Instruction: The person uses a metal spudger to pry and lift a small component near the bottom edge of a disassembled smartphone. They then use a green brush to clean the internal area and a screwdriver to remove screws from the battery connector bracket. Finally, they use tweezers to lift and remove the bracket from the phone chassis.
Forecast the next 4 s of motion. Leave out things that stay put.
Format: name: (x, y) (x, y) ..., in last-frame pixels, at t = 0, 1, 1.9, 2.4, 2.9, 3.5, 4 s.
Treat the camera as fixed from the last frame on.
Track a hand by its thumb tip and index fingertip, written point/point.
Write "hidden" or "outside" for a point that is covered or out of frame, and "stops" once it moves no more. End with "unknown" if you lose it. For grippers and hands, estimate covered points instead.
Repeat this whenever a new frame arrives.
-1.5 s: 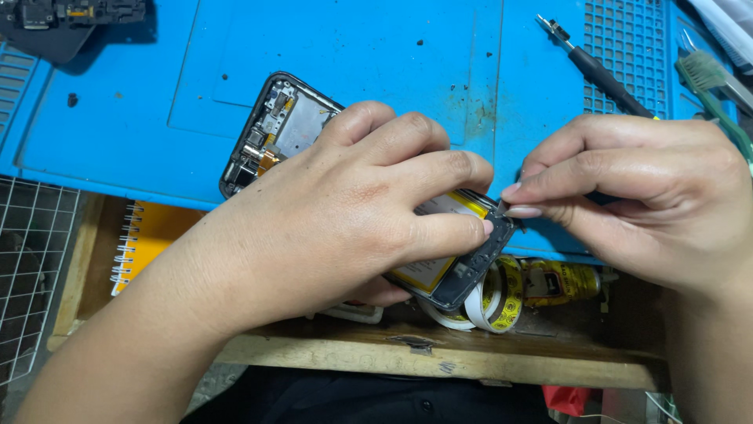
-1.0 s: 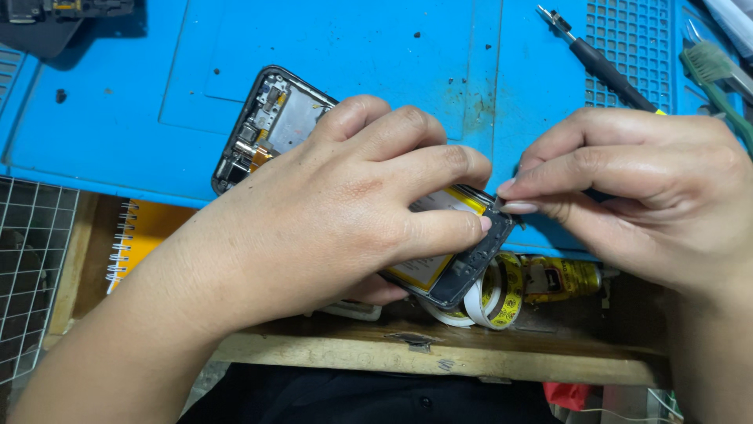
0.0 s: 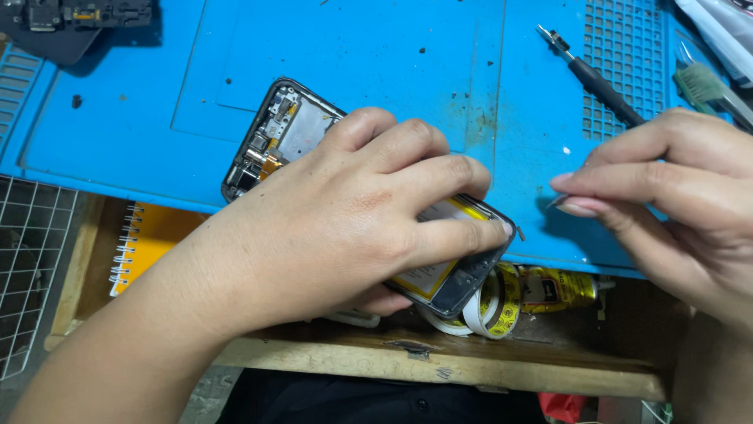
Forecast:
opened smartphone with yellow-edged battery: (367, 201) (381, 202) (374, 181) stops
flat metal spudger blade: (558, 201) (561, 192) (574, 199) stops
black and yellow screwdriver: (600, 86) (600, 86) (612, 91) (677, 90) (661, 66) (645, 70) (650, 70)
small square metal component: (560, 42) (560, 42) (560, 42) (575, 148) (525, 137) stops
left hand: (394, 312)/(507, 228) (447, 257)/(456, 237) (452, 265)/(454, 177) (456, 272)/(463, 178) (450, 272)/(474, 172) stops
right hand: (570, 202)/(561, 179) (584, 183)/(582, 157) (647, 136)/(656, 100) (671, 96)/(739, 6) (588, 108)/(732, 7) (584, 110)/(709, 32) (585, 106)/(713, 27)

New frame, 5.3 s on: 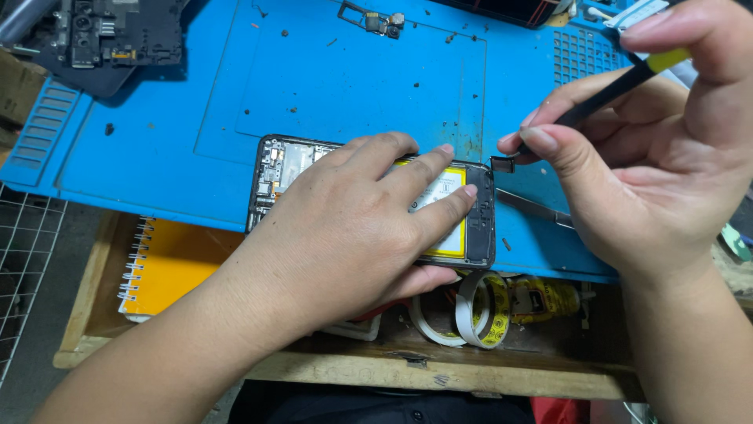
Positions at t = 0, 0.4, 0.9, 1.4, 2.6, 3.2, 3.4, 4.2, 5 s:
opened smartphone with yellow-edged battery: (372, 201) (372, 199) (366, 206) (374, 200) (387, 203) (384, 204) (379, 230) stops
black and yellow screwdriver: (598, 101) (551, 122) (579, 115) (565, 112) (583, 111) (583, 124) (588, 126) (613, 147) (610, 148)
small square metal component: (502, 164) (487, 179) (499, 160) (504, 158) (506, 159) (506, 164) (507, 172) (512, 193) (509, 172)
left hand: (444, 281)/(464, 191) (445, 281)/(462, 190) (446, 284)/(462, 188) (448, 283)/(464, 192) (443, 278)/(470, 192) (450, 283)/(470, 187) (455, 242)/(471, 156) (481, 184)/(493, 168) (485, 187)/(493, 165)
right hand: (548, 126)/(633, 56) (542, 115)/(584, 74) (571, 93)/(611, 43) (571, 111)/(603, 61) (574, 110)/(609, 61) (584, 104)/(617, 70) (596, 119)/(624, 64) (611, 140)/(664, 78) (579, 158)/(683, 91)

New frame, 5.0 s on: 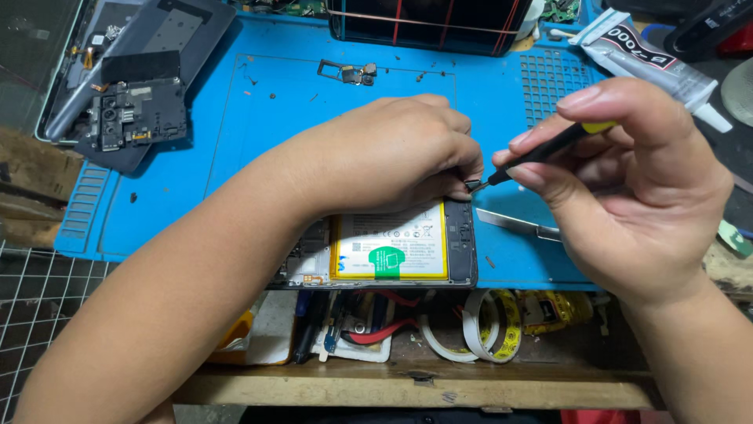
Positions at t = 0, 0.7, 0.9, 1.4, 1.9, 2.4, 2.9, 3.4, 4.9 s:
black and yellow screwdriver: (541, 153) (559, 165) (548, 174) (532, 196) (506, 178) (511, 169) (509, 180) (509, 173) (523, 170)
small square metal component: (473, 185) (483, 213) (479, 217) hidden hidden hidden hidden hidden (473, 209)
left hand: (461, 203)/(465, 183) (436, 140)/(436, 136) (442, 148)/(440, 137) (456, 115)/(427, 99) (468, 224)/(494, 95) (501, 198)/(515, 100) (479, 235)/(484, 131) (476, 217)/(495, 140) (466, 242)/(473, 159)
right hand: (523, 165)/(578, 102) (542, 174)/(606, 92) (533, 187)/(586, 108) (495, 209)/(538, 158) (495, 174)/(509, 139) (499, 154)/(522, 120) (498, 168)/(517, 118) (503, 165)/(523, 120) (527, 168)/(548, 108)

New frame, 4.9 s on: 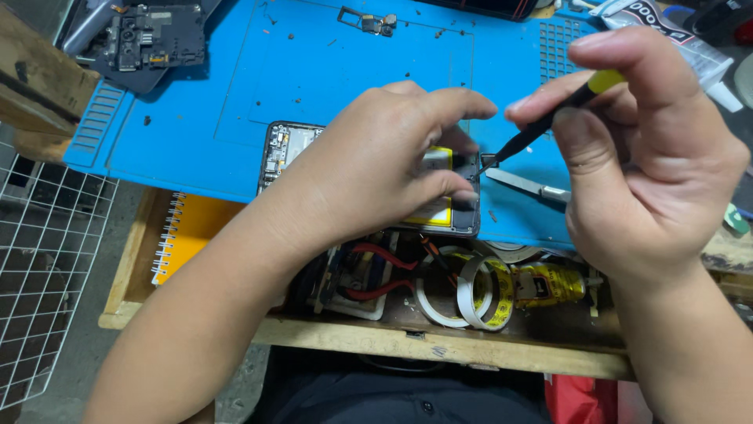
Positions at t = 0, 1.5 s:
black and yellow screwdriver: (546, 121) (604, 96)
small square metal component: (488, 160) (520, 124)
left hand: (476, 196)/(495, 108) (435, 110)/(448, 97)
right hand: (551, 119)/(583, 54) (569, 113)/(693, 40)

